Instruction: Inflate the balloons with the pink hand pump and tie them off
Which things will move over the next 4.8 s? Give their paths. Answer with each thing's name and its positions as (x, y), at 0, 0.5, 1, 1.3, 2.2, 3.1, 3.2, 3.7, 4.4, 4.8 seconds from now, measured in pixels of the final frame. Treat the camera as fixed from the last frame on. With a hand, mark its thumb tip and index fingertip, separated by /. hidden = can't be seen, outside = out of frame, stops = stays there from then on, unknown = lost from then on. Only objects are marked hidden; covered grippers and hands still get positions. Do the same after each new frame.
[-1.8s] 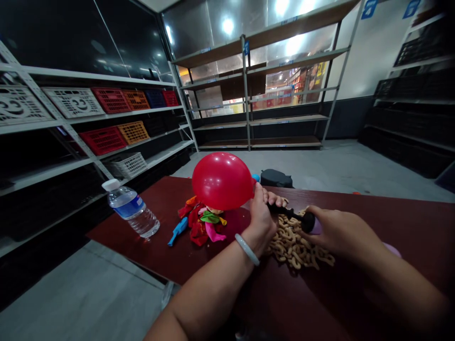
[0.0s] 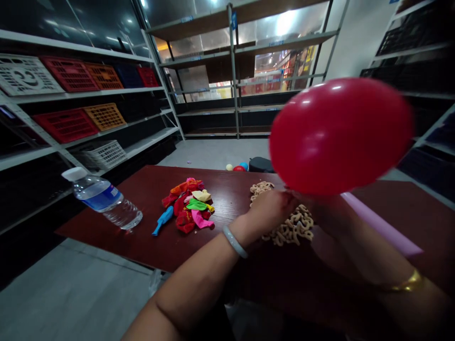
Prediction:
red balloon: (340, 135) (340, 130) (340, 145) (264, 147) (300, 138) (284, 143) (295, 138) (269, 154) (293, 146) (277, 161)
tan tie band: hidden hidden hidden hidden hidden (283, 189) (284, 190) (278, 195) (283, 192) (267, 170)
left hand: (299, 201)/(298, 208) (302, 190)/(299, 205) (265, 168)/(263, 177) (257, 166)/(257, 171) (291, 184)/(291, 190) (282, 180)/(283, 185) (283, 180)/(284, 186) (277, 177)/(278, 184) (282, 185)/(282, 189) (281, 181)/(280, 191)
right hand: (293, 192)/(291, 181) (300, 186)/(299, 183) (282, 208)/(283, 202) (276, 222)/(274, 222) (296, 185)/(295, 184) (288, 190)/(279, 185) (285, 192)/(280, 191) (289, 197)/(287, 196) (288, 193)/(288, 191) (274, 169)/(266, 159)

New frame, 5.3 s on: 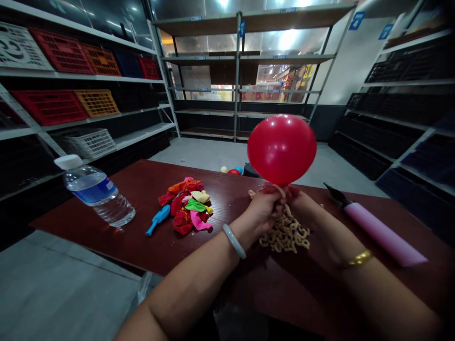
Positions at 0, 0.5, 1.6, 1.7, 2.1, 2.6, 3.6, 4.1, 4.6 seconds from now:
red balloon: (282, 150) (309, 140) (278, 162) (278, 158) (290, 140) (288, 145) (285, 150) (283, 156) (286, 166)
tan tie band: (280, 191) (276, 190) (283, 200) (284, 200) (288, 197) (290, 198) (286, 196) (287, 196) (291, 193)
left hand: (290, 190)/(289, 195) (280, 187)/(277, 189) (285, 191)/(285, 196) (284, 193)/(283, 198) (288, 191)/(293, 194) (288, 191)/(290, 198) stops

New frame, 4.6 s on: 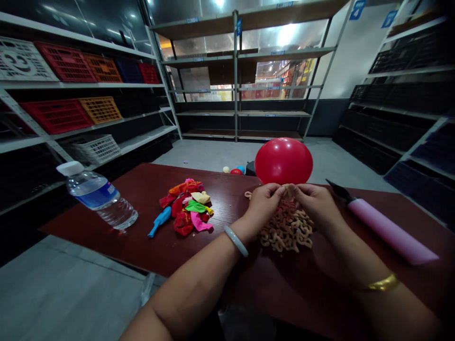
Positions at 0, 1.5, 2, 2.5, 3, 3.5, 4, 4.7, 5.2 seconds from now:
pink hand pump: (385, 227) (385, 227) (385, 227) (385, 227) (385, 227) (385, 227) (349, 215) (307, 201) (305, 200)
pale yellow balloon: (201, 197) (207, 180) (262, 175) (270, 181) (287, 181) (254, 182) (240, 176) (236, 177) (242, 179)
left hand: (285, 189)/(287, 195) (267, 182)/(271, 172) (268, 177)/(263, 174) (264, 174)/(265, 177) (284, 187)/(306, 204) (258, 176)/(267, 177) (239, 171)/(243, 171) (243, 169)/(248, 170) (256, 172)/(258, 177)
right hand: (286, 187)/(287, 194) (223, 174)/(221, 177) (274, 174)/(273, 172) (284, 188)/(286, 185) (290, 181)/(294, 175) (303, 187)/(304, 179) unknown

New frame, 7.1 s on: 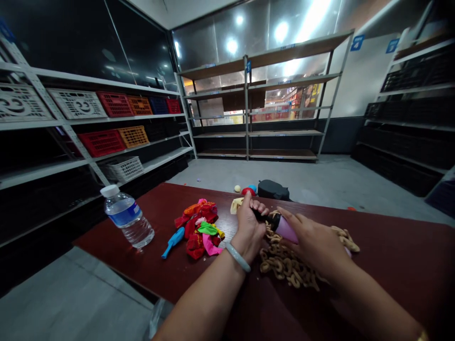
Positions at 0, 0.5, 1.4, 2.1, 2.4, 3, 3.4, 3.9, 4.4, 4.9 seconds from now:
pink hand pump: (302, 236) (324, 234) hidden (317, 244) (321, 240) (335, 246) (321, 244) (343, 233) (314, 241) (346, 240)
pale yellow balloon: (237, 205) (208, 187) (203, 187) (234, 199) (216, 190) (231, 200) (230, 195) (208, 190) (227, 190) (207, 188)
left hand: (249, 188)/(252, 206) (224, 179)/(229, 197) (228, 181)/(229, 197) (259, 195)/(264, 213) (241, 188)/(242, 202) (255, 196)/(257, 211) (253, 192)/(255, 209) (238, 184)/(240, 200) (259, 190)/(261, 211) (237, 183)/(238, 199)
right hand: (285, 234)/(280, 210) (300, 230)/(298, 218) unknown

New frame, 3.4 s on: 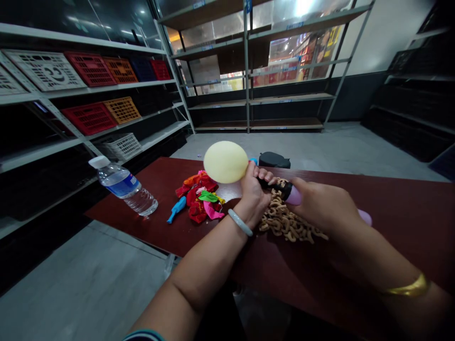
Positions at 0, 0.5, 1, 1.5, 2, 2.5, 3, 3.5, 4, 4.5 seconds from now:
pink hand pump: (320, 204) (344, 193) (312, 202) (344, 199) (316, 201) (340, 200) (321, 202) (336, 198) (331, 202) (332, 198)
pale yellow balloon: (226, 162) (202, 157) (223, 156) (201, 155) (225, 158) (194, 151) (228, 156) (195, 153) (214, 160) (202, 151)
left hand: (252, 158)/(254, 175) (235, 150)/(237, 167) (258, 155)/(260, 176) (234, 149)/(235, 165) (264, 158)/(265, 178) (230, 149)/(230, 164) (265, 158)/(267, 177) (234, 150)/(234, 165) (252, 158)/(252, 174) (240, 151)/(240, 167)
right hand: (290, 199)/(292, 187) (307, 194)/(311, 178) (284, 198)/(290, 187) (311, 205)/(313, 193) (286, 199)/(295, 190) (308, 205)/(309, 195) (292, 203)/(297, 191) (301, 203)/(306, 195) (295, 198)/(303, 188) (297, 199)/(303, 192)

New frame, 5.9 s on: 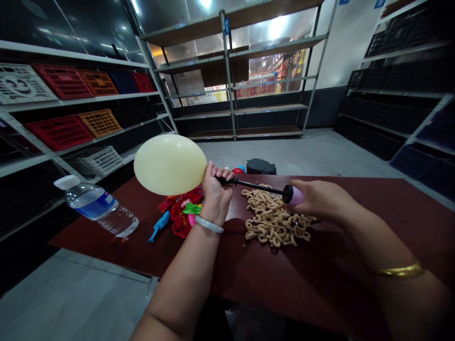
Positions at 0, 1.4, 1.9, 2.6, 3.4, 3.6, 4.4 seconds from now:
pink hand pump: (318, 200) (320, 204) (299, 206) (317, 206) (311, 204) (321, 199) (298, 208)
pale yellow balloon: (171, 165) (184, 170) (206, 169) (191, 171) (188, 164) (166, 164) (207, 173)
left hand: (213, 161)/(213, 175) (225, 166)/(225, 180) (248, 173)/(248, 188) (230, 169)/(229, 182) (227, 163)/(226, 179) (215, 159)/(218, 176) (241, 174)/(241, 187)
right hand: (289, 206)/(292, 196) (286, 205)/(291, 193) (275, 207)/(278, 195) (286, 208)/(291, 196) (284, 210)/(288, 201) (291, 207)/(292, 192) (278, 212)/(280, 202)

